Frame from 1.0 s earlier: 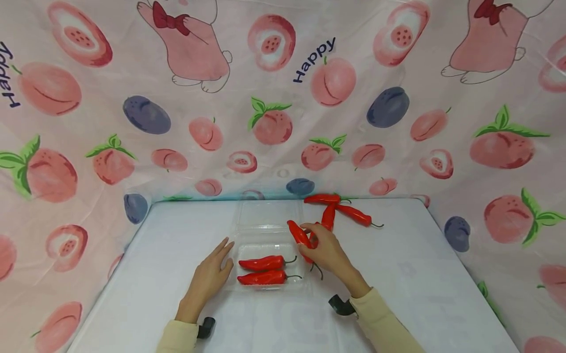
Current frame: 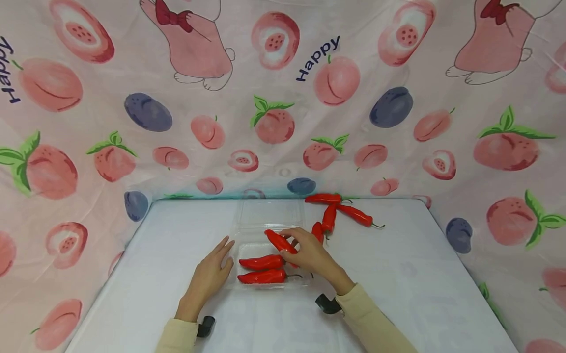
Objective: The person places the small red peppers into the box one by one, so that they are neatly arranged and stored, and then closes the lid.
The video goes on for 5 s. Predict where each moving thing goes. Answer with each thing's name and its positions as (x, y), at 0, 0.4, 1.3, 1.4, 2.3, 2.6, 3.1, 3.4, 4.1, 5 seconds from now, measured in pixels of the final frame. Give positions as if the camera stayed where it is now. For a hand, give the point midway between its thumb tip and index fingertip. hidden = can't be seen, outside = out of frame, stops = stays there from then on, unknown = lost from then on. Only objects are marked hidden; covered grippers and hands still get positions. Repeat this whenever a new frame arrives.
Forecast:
small red pepper: (280, 243) (274, 244) (264, 248) stops
right hand: (282, 244) (276, 246) (269, 250) (269, 250) (271, 250) (271, 250) (271, 248) (272, 244) (290, 227) (324, 219)

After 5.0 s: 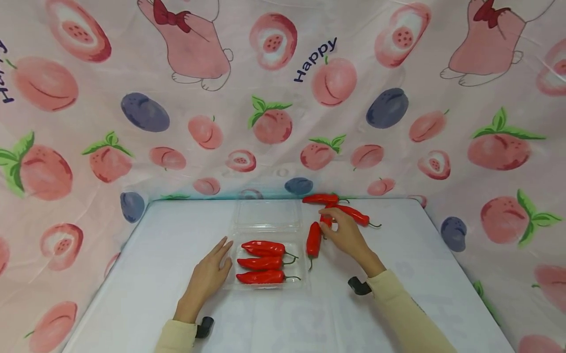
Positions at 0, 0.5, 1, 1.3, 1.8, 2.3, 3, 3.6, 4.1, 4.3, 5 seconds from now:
small red pepper: (355, 215) (355, 215) (355, 215) (355, 215) (355, 215) (349, 209) (350, 211) (356, 213) (354, 216) (353, 216) (342, 218)
right hand: (321, 219) (333, 216) (342, 213) (346, 211) (350, 209) (351, 212) (352, 214) (358, 215) (357, 216) (355, 217) (344, 219)

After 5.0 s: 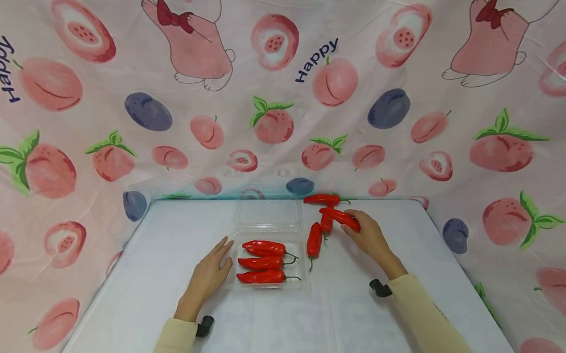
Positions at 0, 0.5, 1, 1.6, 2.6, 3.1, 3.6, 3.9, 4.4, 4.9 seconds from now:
small red pepper: (341, 218) (332, 221) (324, 225) (311, 231) (289, 240) (280, 241) (273, 243) (269, 245) (265, 247) (262, 248)
right hand: (345, 219) (335, 223) (327, 226) (315, 233) (293, 242) (284, 243) (278, 244) (275, 245) (271, 248) (268, 250)

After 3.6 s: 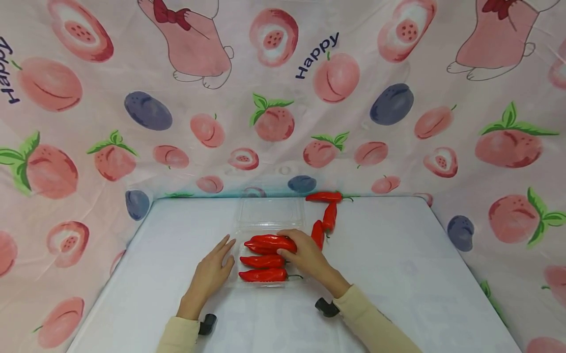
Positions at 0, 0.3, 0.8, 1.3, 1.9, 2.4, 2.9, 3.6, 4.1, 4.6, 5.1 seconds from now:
small red pepper: (274, 242) (270, 244) (267, 245) (264, 247) stops
right hand: (279, 243) (276, 244) (272, 247) (270, 248) (269, 248) (270, 241) (280, 233) (305, 223) (320, 217) (327, 214) (330, 212)

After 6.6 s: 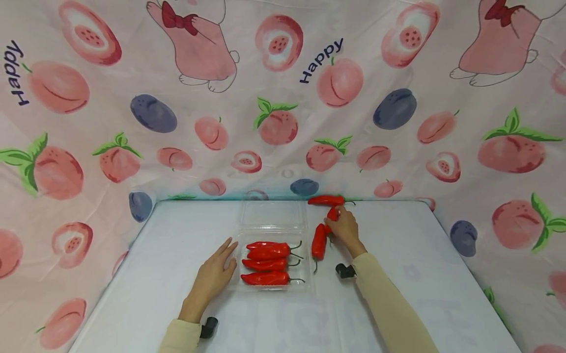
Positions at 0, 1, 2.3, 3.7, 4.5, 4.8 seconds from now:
small red pepper: (333, 218) (335, 221) (333, 222) (320, 226) (306, 232) (300, 235)
right hand: (333, 213) (336, 217) (333, 216) (319, 226) (307, 233) (301, 237)

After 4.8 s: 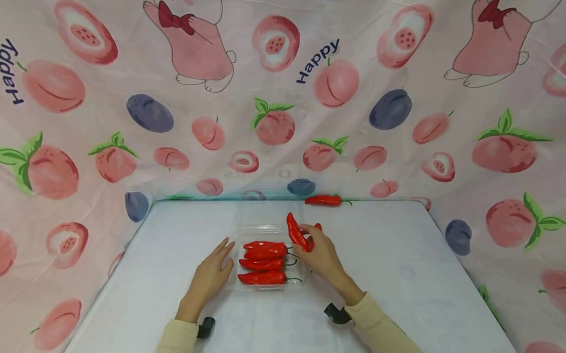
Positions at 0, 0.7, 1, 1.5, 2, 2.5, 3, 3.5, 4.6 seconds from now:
small red pepper: (296, 233) (283, 243) (279, 246) (275, 250) (272, 254) (269, 258) (265, 264) (262, 270) (262, 272)
right hand: (298, 236) (285, 246) (281, 249) (278, 253) (275, 257) (273, 259) (271, 263) (268, 268) (272, 263)

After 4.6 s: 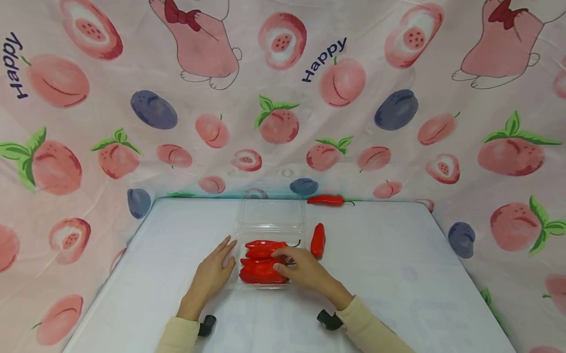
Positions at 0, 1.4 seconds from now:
right hand: (275, 262) (305, 237)

